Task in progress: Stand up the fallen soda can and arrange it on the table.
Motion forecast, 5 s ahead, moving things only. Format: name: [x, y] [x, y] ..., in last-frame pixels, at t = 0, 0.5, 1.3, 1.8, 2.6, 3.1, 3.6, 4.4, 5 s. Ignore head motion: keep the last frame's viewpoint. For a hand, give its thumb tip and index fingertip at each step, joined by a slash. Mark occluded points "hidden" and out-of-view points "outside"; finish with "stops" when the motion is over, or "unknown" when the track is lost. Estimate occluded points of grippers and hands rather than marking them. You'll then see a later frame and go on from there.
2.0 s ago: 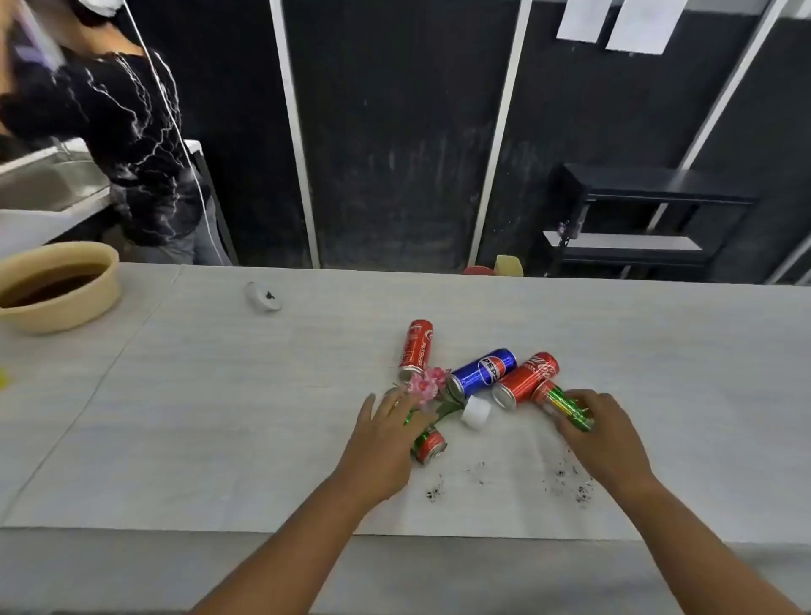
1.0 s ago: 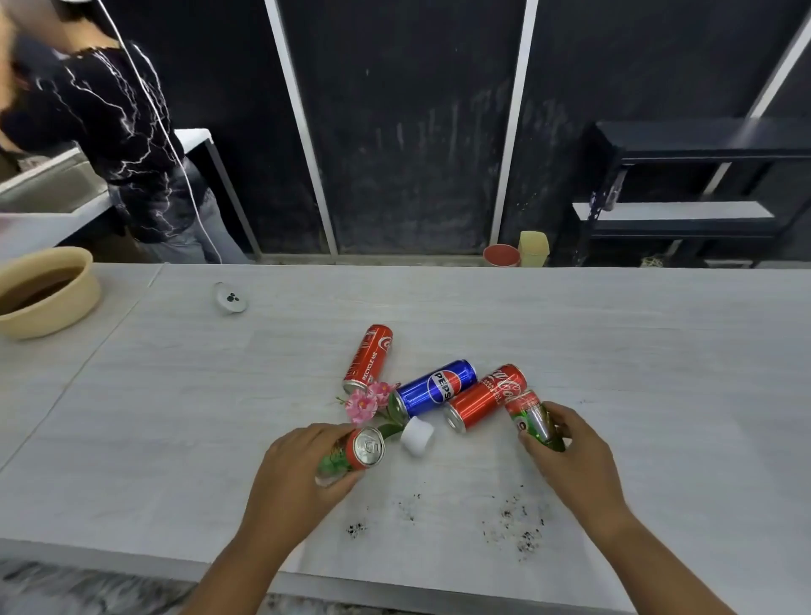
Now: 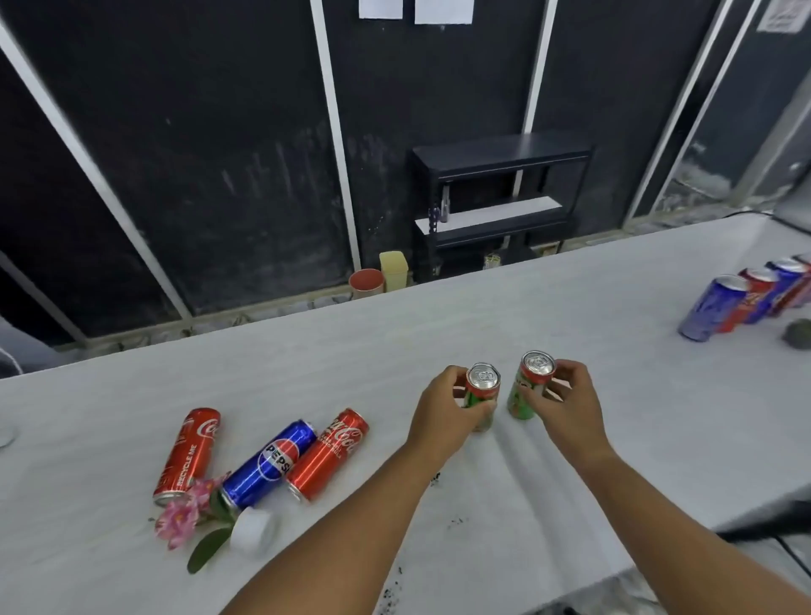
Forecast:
blue Pepsi can: [269, 464] [269, 464] [280, 453] [285, 453] [373, 432] [502, 442] [511, 439] stops
red Coca-Cola can: [328, 454] [328, 454] [328, 454] [321, 462] [417, 433] [558, 428] stops
red Coca-Cola can: [188, 455] [188, 455] [188, 455] [188, 455] [188, 455] [188, 455] [188, 455] [197, 442] [219, 416]
left hand: [494, 405]/[476, 384] [471, 423]/[443, 386] [285, 450]/[270, 429] [291, 462]/[276, 428] [383, 444]/[364, 399] [520, 463]/[494, 408] [525, 470]/[497, 410] [222, 447]/[183, 426] [221, 431]/[199, 417]
right hand: [524, 392]/[549, 368] [522, 437]/[554, 413] [320, 437]/[363, 405] [309, 449]/[341, 414] [403, 441]/[443, 390] [541, 438]/[582, 400] [536, 444]/[585, 405] [428, 528]/[463, 493] [434, 542]/[466, 506]

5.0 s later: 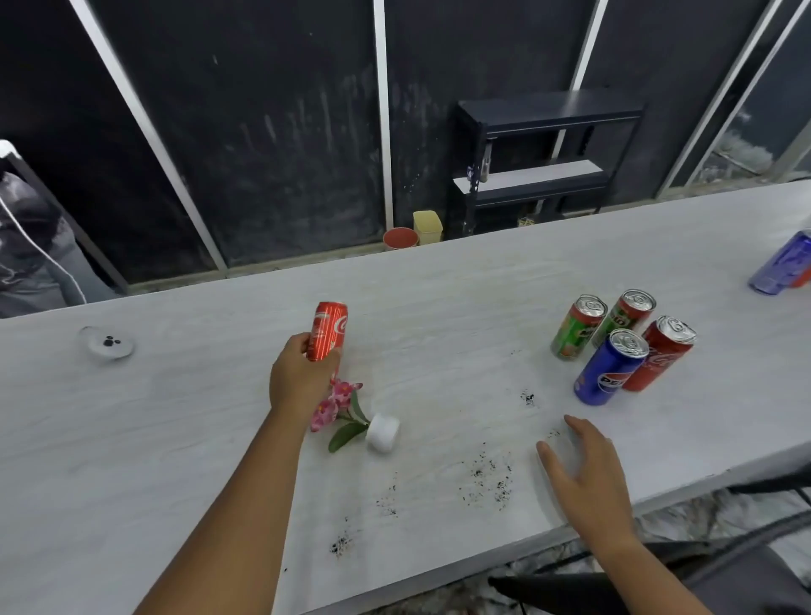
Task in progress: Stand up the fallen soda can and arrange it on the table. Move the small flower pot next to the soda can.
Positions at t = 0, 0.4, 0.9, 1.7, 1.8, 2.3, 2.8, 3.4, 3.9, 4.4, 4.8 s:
red Coca-Cola can: [326, 337] [444, 318] [590, 371] [699, 402] [699, 402] [688, 405] stops
small white pot with pink flowers: [360, 424] [360, 424] [360, 424] [360, 424] [360, 424] [360, 424] [360, 424] [360, 424] [405, 366] [486, 311] [490, 314]
left hand: [340, 346]/[314, 335] [458, 337]/[428, 305] [603, 399]/[576, 354] [483, 402]/[459, 372] [481, 402]/[458, 374] [403, 417]/[404, 393] [320, 436]/[318, 419] [300, 439]/[294, 428] stops
right hand: [543, 445]/[567, 419] [553, 427]/[573, 400] [599, 379]/[612, 354] [689, 409]/[729, 390] [688, 409]/[729, 388] [654, 452]/[704, 432] [530, 438]/[550, 410] [380, 421]/[395, 392] [405, 382]/[418, 373] [476, 323]/[486, 321] [477, 329]/[494, 318]

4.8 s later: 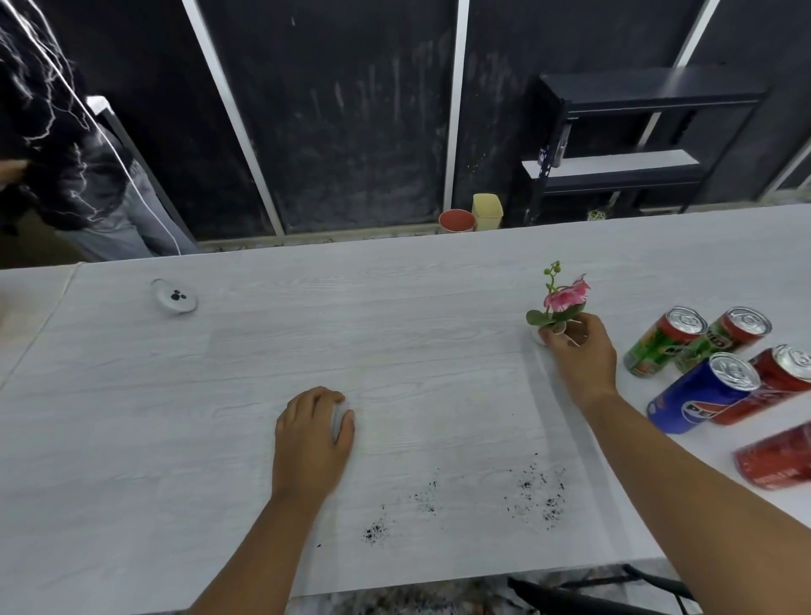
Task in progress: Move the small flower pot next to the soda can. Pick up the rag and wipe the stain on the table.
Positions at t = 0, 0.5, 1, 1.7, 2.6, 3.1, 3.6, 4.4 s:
brown rag: hidden hidden outside outside outside outside [627, 591] [432, 389]
left hand: [347, 415]/[342, 402] [351, 424]/[350, 406] [680, 584]/[694, 559] outside outside outside [582, 568]/[582, 554] [401, 382]/[396, 376]
right hand: [542, 329]/[563, 320] [565, 435]/[590, 405] outside outside outside outside [645, 607]/[644, 578] [452, 391]/[449, 380]

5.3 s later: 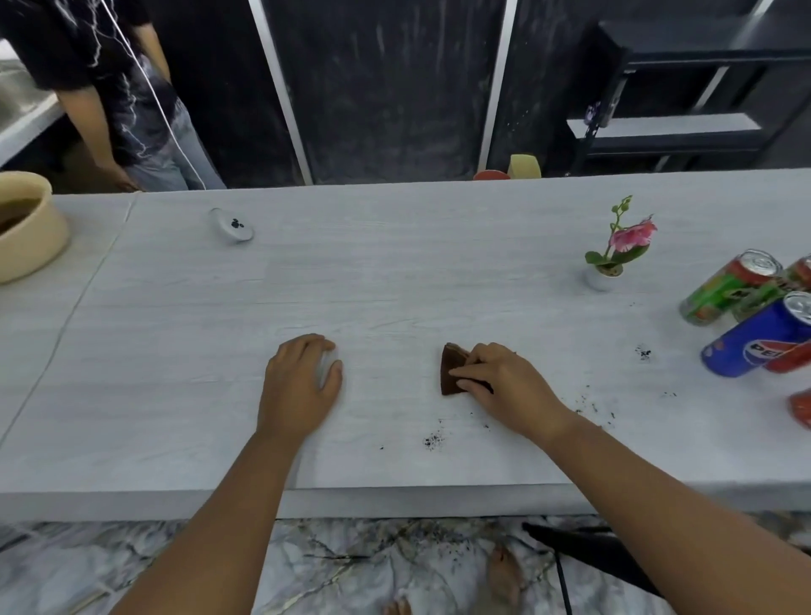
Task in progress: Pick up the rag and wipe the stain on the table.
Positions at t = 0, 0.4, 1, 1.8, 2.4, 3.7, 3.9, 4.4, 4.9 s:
brown rag: [461, 370] [460, 482] [409, 426] [374, 425] [431, 437] [444, 434] [506, 391] [564, 390] [599, 460]
left hand: [336, 364]/[332, 350] [339, 381]/[329, 354] [338, 379]/[327, 353] [339, 378]/[327, 353] [339, 379]/[327, 354] [382, 397]/[368, 362] [432, 395]/[405, 359] [439, 391]/[408, 358] [441, 391]/[410, 359]
right hand: [464, 383]/[453, 370] [462, 500]/[445, 483] [413, 440]/[402, 426] [378, 437]/[368, 422] [418, 415]/[405, 406] [452, 444]/[438, 431] [509, 397]/[498, 385] [575, 404]/[563, 388] [608, 463]/[590, 452]

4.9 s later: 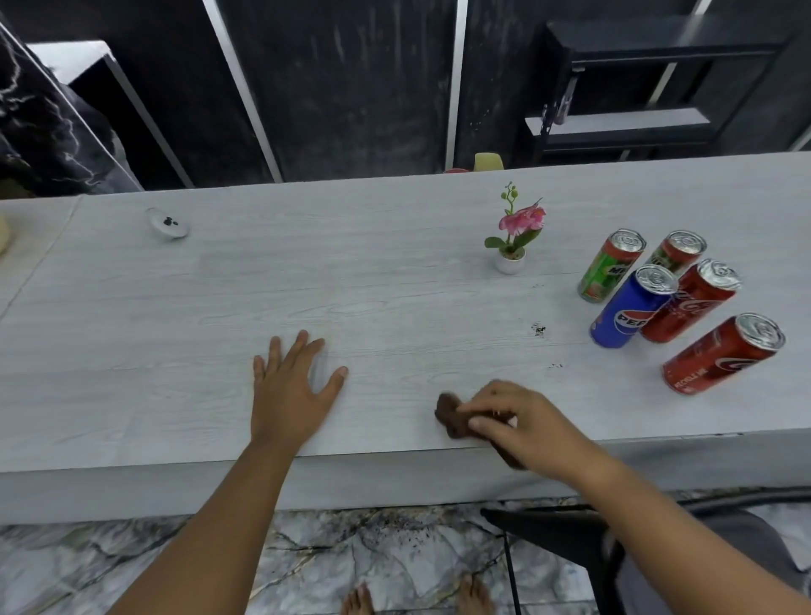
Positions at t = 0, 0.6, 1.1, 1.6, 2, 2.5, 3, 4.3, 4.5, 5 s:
brown rag: [466, 421] [432, 402] [525, 332] [531, 296] [520, 350] [484, 448] [562, 356] [499, 305] [486, 320] [442, 419]
right hand: [475, 423]/[460, 414] [445, 414]/[433, 399] [525, 322]/[516, 308] [540, 290]/[532, 282] [529, 353]/[519, 339] [491, 437]/[473, 424] [575, 375]/[574, 359] [511, 309]/[504, 299] [495, 331]/[489, 321] [449, 434]/[441, 417]

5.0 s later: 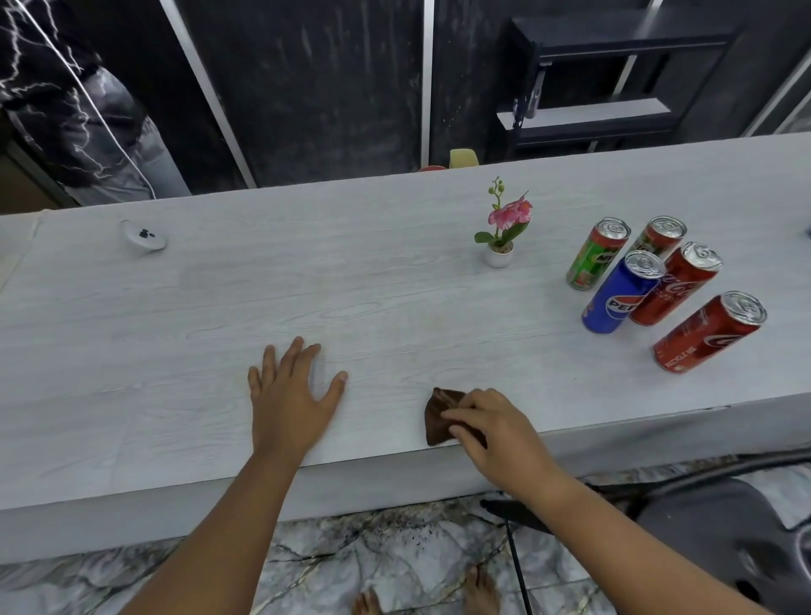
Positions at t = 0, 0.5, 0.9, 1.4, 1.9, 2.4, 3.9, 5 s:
brown rag: [447, 416] [520, 371] [518, 371] [560, 378] [497, 419] [454, 331] [401, 361] [406, 371]
left hand: [340, 374]/[314, 347] [339, 374]/[315, 348] [339, 374]/[315, 348] [340, 374]/[316, 349] [341, 374]/[316, 348] [308, 371]/[297, 349] [305, 369]/[281, 341] [303, 371]/[283, 348]
right hand: [455, 430]/[446, 414] [521, 344]/[513, 332] [529, 391]/[521, 374] [570, 358]/[560, 346] [506, 409]/[494, 395] [465, 347]/[459, 334] [402, 376]/[398, 360] [419, 366]/[404, 363]

